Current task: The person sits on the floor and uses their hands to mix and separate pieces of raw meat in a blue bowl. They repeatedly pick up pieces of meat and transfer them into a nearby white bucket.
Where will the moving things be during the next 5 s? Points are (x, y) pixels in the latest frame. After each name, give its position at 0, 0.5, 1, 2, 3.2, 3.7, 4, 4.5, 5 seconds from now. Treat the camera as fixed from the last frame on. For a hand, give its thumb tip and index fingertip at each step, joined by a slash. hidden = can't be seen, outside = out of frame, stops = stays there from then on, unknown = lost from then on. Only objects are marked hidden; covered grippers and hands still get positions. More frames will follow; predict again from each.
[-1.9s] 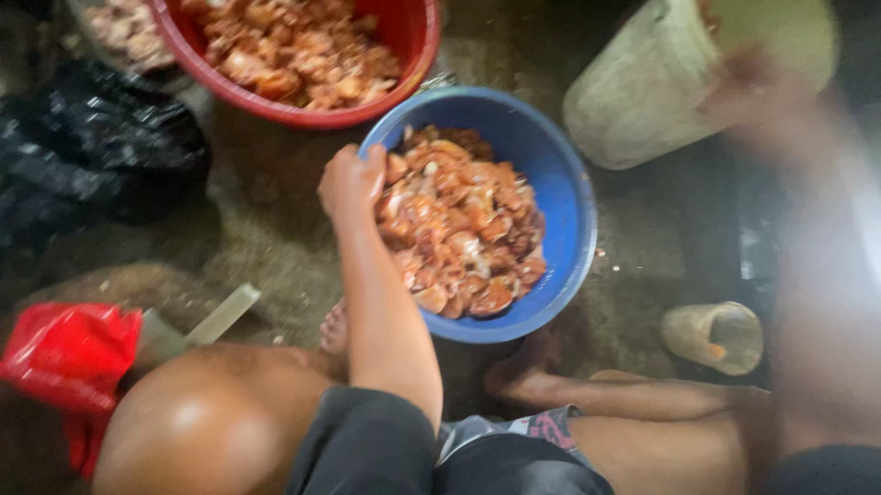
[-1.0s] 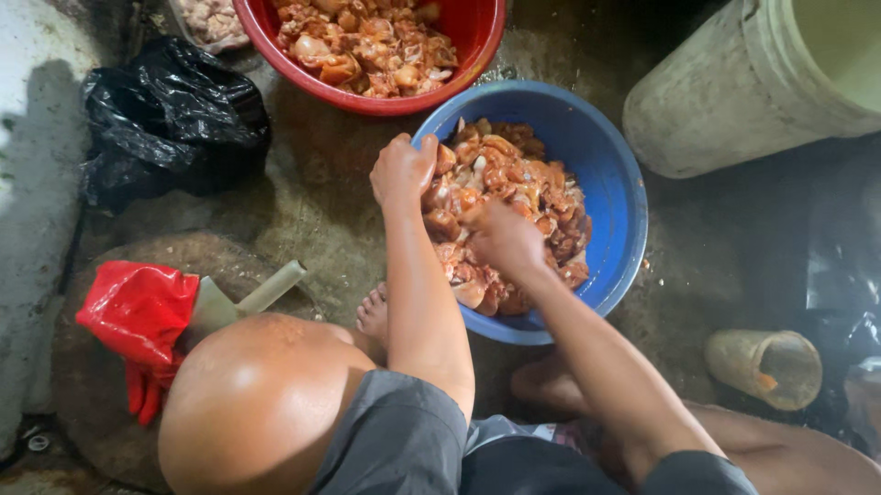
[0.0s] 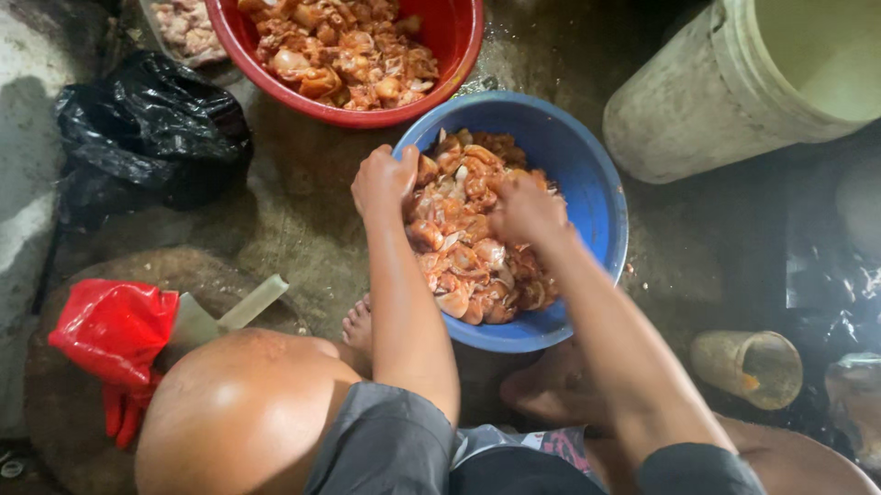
raw meat strip: hidden hidden (502, 202) (533, 187) hidden hidden hidden hidden hidden
orange raw meat piece: hidden hidden hidden hidden (532, 208) (589, 205) (550, 227) (629, 201) hidden
right hand: (501, 215)/(502, 188) (565, 225)/(559, 211) (510, 213)/(517, 209) (549, 187)/(549, 158) (529, 220)/(528, 192) (601, 205)/(606, 206) (551, 240)/(549, 217) (636, 226)/(627, 214) (748, 83)/(767, 54)

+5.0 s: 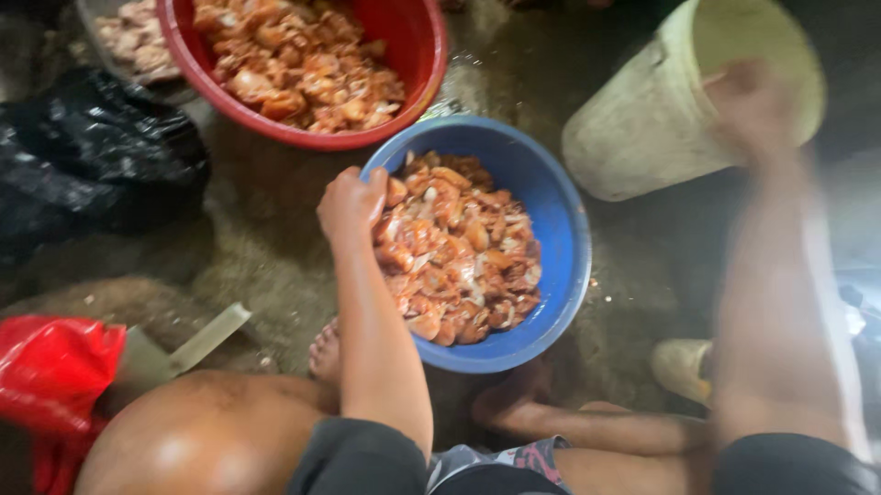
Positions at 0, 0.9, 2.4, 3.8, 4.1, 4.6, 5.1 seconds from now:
handful of raw meat: hidden (484, 226) (516, 238) (841, 69) hidden hidden hidden
raw meat piece: hidden hidden hidden hidden hidden (533, 287) (472, 268)
right hand: (701, 100)/(717, 72) (492, 226)/(490, 217) (519, 251)/(510, 240) outside (604, 196)/(603, 180) (520, 280)/(518, 277) (471, 277)/(473, 258)

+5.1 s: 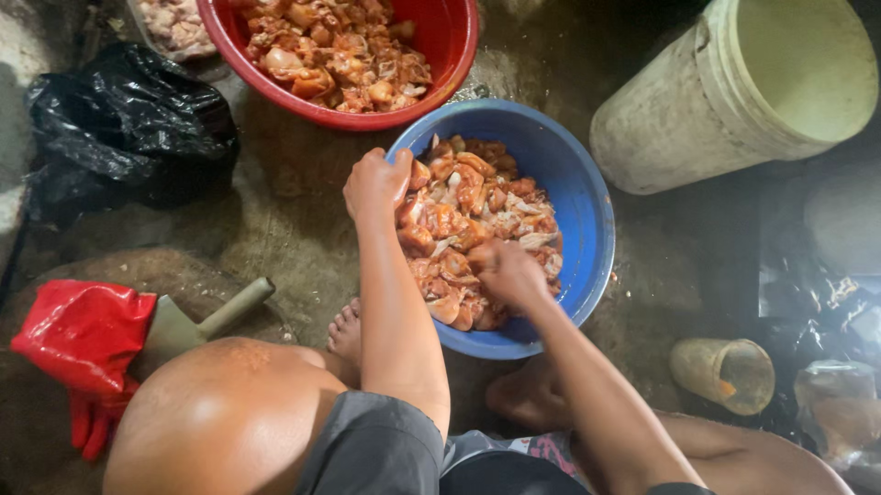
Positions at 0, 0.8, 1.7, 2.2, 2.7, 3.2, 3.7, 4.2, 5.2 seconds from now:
blue plastic bowl: (498, 228) (499, 225) (500, 218) (483, 229) (491, 227) (496, 220) (491, 225) (490, 226) (506, 202)
raw meat chunk: hidden hidden (428, 212) (720, 114) hidden hidden hidden hidden hidden
raw meat chunk: hidden hidden hidden hidden hidden (502, 255) (500, 265) (830, 76) hidden
left hand: (398, 147)/(380, 152) (401, 150)/(384, 158) (398, 143)/(379, 150) (390, 148)/(375, 160) (395, 150)/(381, 163) (395, 140)/(379, 150) (393, 145)/(374, 149) (399, 145)/(384, 159) (388, 121)/(382, 141)
right hand: (484, 266)/(486, 247) (597, 171)/(604, 148) (434, 229)/(430, 205) (710, 127)/(723, 96) (618, 152)/(624, 138) (514, 264)/(500, 247) (497, 264)/(501, 251) (808, 133)/(798, 133) (475, 229)/(479, 224)

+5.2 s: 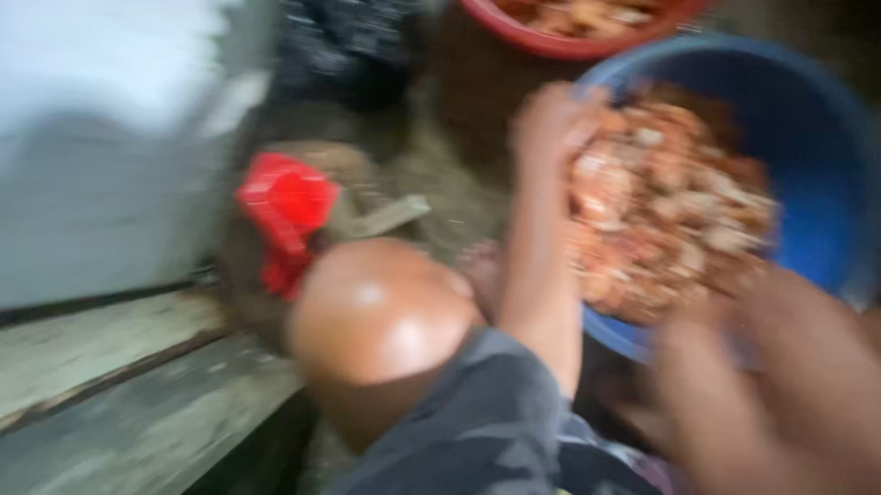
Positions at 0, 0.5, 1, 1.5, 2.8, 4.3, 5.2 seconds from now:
blue plastic bowl: (716, 203) (734, 205) (699, 211) (687, 217) (679, 225) stops
large raw meat piece with skin: hidden hidden hidden (625, 208) outside hidden hidden
left hand: (602, 94)/(584, 115) (651, 93)/(627, 113) (602, 97)/(576, 106) (593, 110)/(567, 115) (600, 118)/(576, 131) (596, 121)/(573, 135) (593, 118)/(570, 131)
right hand: (666, 227)/(671, 223) (642, 239)/(649, 233) (630, 296)/(609, 244) (629, 215)/(634, 208) outside (817, 280)/(818, 247) (708, 277)/(705, 267)

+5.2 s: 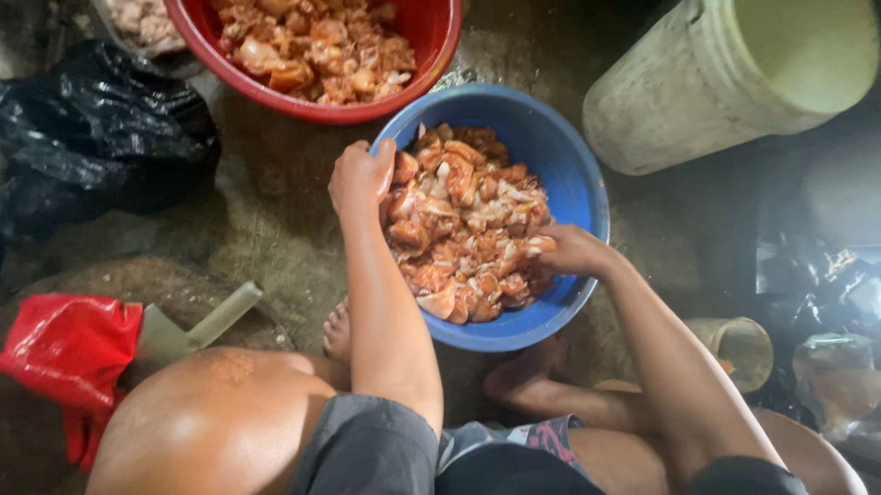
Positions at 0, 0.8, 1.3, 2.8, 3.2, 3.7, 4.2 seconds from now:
raw meat piece: hidden hidden (552, 235) (537, 244) (524, 253) (601, 219) hidden
right hand: (529, 255)/(527, 246) (657, 153)/(661, 143) (557, 213)/(562, 217) (531, 245)/(540, 237) (509, 274)/(513, 247) (608, 229)/(581, 219) (722, 137)/(731, 106)

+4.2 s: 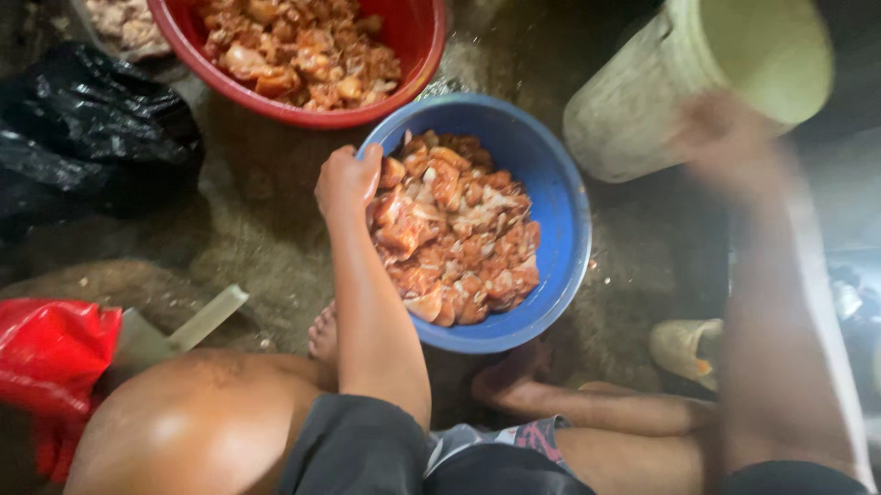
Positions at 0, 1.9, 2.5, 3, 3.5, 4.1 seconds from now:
pale raw meat piece: hidden hidden (513, 258) (576, 222) hidden hidden
right hand: (686, 138)/(694, 108) (760, 107)/(784, 80) (510, 275)/(504, 264) (590, 222)/(590, 208) unknown

